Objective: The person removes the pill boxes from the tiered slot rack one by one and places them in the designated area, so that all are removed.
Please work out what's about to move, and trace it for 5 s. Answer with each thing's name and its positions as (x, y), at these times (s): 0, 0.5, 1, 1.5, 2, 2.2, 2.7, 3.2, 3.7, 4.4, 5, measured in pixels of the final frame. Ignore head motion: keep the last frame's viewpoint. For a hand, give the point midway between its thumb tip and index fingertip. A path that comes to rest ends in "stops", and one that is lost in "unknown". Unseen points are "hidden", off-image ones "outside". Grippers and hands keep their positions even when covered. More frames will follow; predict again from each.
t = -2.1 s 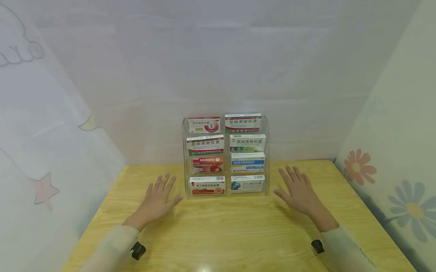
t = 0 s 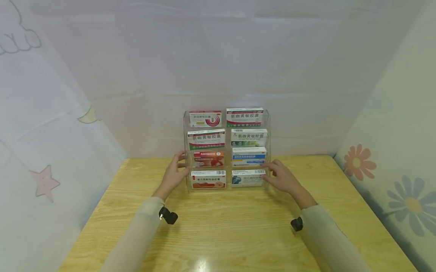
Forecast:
white pill box with blue head picture: (248, 178) (248, 178) (248, 178) (247, 174) (245, 177) (244, 179) (241, 186) (233, 193) (221, 199) (209, 203) (208, 202)
right hand: (255, 172) (254, 173) (254, 173) (253, 169) (252, 170) (252, 171) (249, 178) (240, 184) (229, 188) (216, 192) (214, 192)

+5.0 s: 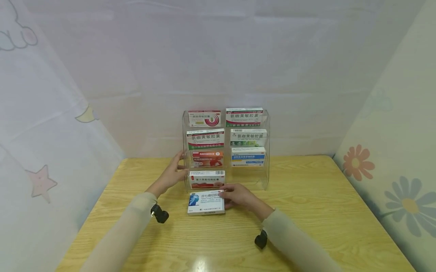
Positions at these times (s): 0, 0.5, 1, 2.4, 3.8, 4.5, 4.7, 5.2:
white pill box with red band: (207, 180) (207, 180) (207, 180) (207, 180) (206, 181) (215, 175) (217, 176) (223, 177)
right hand: (213, 193) (216, 194) (224, 188) (219, 173) (214, 176) (224, 170) (226, 168) (232, 169)

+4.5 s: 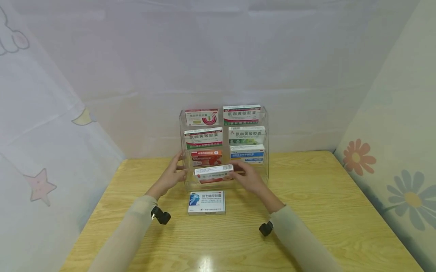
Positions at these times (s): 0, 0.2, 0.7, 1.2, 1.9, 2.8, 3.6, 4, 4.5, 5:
white pill box with red band: (214, 174) (216, 175) (222, 176) (232, 181) (248, 190) (251, 201) stops
right hand: (223, 168) (224, 167) (231, 168) (241, 173) (256, 180) (259, 189) (259, 189) (259, 189) (263, 189) (267, 171)

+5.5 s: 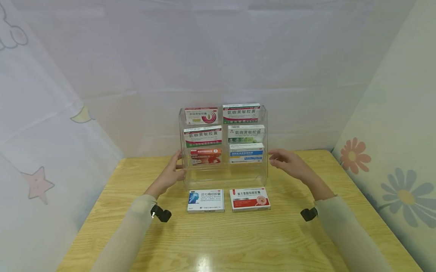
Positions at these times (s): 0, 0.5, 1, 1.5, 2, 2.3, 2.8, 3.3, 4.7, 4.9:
white, blue and yellow pill box: (246, 153) (246, 153) (246, 153) (246, 153) (246, 154) (246, 155) (245, 150) (247, 147) (240, 183) (237, 189)
right hand: (264, 157) (261, 150) (256, 145) (251, 145) (250, 147) (251, 149) (250, 147) (253, 142) (248, 173) (245, 178)

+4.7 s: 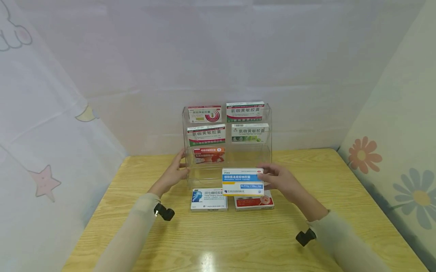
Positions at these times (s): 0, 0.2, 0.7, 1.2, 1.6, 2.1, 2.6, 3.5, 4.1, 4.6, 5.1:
white, blue and yellow pill box: (243, 182) (241, 188) (232, 206) (221, 218) (214, 226) (208, 229) stops
right hand: (251, 172) (249, 178) (240, 193) (230, 205) (222, 214) (216, 217) (216, 217) (218, 218) (225, 212) (225, 185) (224, 165)

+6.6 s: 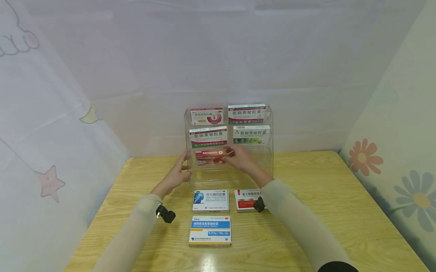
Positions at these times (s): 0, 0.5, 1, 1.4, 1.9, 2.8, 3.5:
red and orange pill box: (211, 157) (208, 158) (209, 149) (212, 150) (218, 158) (227, 170) (238, 187)
right hand: (216, 154) (212, 156) (214, 148) (218, 147) (225, 151) (233, 164) (244, 178)

